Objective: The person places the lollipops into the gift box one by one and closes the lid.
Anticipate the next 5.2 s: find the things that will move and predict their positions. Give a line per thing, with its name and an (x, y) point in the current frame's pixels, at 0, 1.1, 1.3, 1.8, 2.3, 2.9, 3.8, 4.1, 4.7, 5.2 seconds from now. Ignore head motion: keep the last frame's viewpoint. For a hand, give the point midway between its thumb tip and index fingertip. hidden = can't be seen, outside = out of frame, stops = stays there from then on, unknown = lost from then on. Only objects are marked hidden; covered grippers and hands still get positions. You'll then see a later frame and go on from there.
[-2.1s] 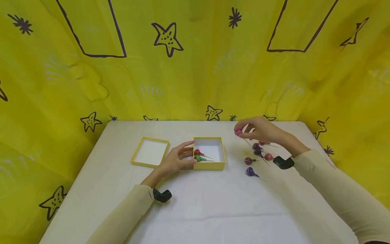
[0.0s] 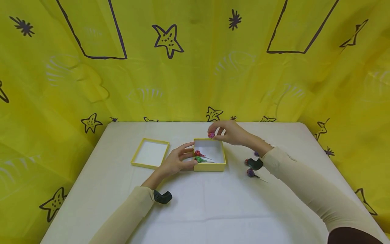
pink lollipop: (211, 135) (202, 146) (201, 146) (200, 146) stops
right hand: (213, 137) (204, 148) (204, 148) (202, 148) (200, 147) (199, 147) (200, 148) (203, 148) (214, 144) (221, 145)

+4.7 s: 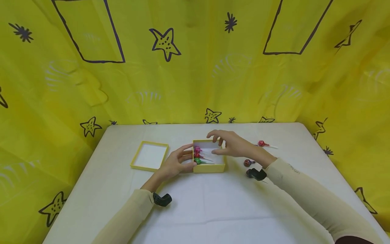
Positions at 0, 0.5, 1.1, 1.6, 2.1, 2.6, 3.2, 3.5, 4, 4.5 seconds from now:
purple lollipop: (249, 174) (249, 174) (249, 174) (249, 174) (249, 174) (249, 172) (250, 172) (250, 172) (250, 170) (251, 160)
right hand: (212, 146) (220, 146) (235, 155) (246, 166) (251, 173) (251, 174) (252, 175) (252, 175) (253, 173) (253, 164)

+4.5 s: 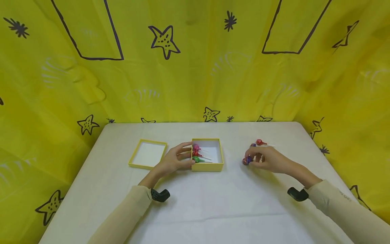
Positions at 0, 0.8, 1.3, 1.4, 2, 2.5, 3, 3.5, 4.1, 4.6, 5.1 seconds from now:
purple lollipop: (249, 159) (239, 145) (226, 138) (223, 138) (209, 140) (201, 148) (198, 155) (197, 157) stops
right hand: (252, 163) (241, 147) (228, 140) (226, 139) (211, 142) (203, 151) (200, 158) (199, 160) (199, 160) (199, 161) (202, 158)

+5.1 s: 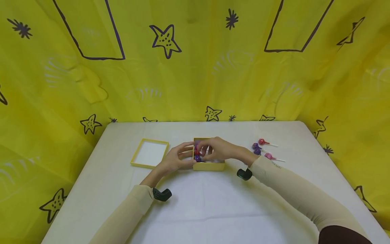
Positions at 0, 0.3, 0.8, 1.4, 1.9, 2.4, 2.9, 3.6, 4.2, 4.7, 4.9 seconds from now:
dark maroon lollipop: (247, 161) (247, 161) (247, 161) (247, 161) (247, 161) (247, 161) (247, 160) (248, 160) (247, 159) (246, 153) (245, 150)
right hand: (203, 157) (210, 151) (225, 148) (246, 151) (249, 158) (250, 161) (250, 163) (249, 163) (249, 163) (250, 155) (248, 152)

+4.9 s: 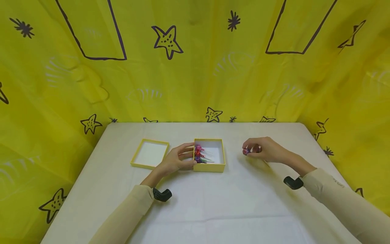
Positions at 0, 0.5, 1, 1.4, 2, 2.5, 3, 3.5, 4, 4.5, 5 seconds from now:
dark maroon lollipop: (246, 151) (240, 143) (232, 139) (224, 138) (209, 141) (200, 148) (199, 151) stops
right hand: (249, 153) (242, 145) (235, 140) (226, 140) (212, 142) (205, 148) (202, 153) stops

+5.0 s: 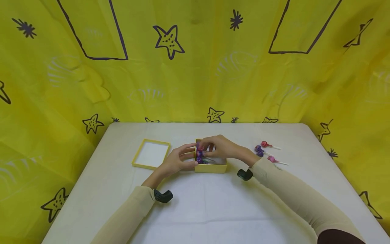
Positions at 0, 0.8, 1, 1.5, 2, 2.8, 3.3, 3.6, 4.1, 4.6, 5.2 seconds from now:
red lollipop: (264, 144) (264, 144) (264, 144) (264, 144) (264, 144) (264, 144) (264, 143) (264, 143) (264, 143) (264, 142) (259, 134)
right hand: (205, 153) (228, 145) (234, 144) (247, 143) (257, 143) (267, 144) (267, 145) (267, 145) (267, 145) (267, 144) (262, 137)

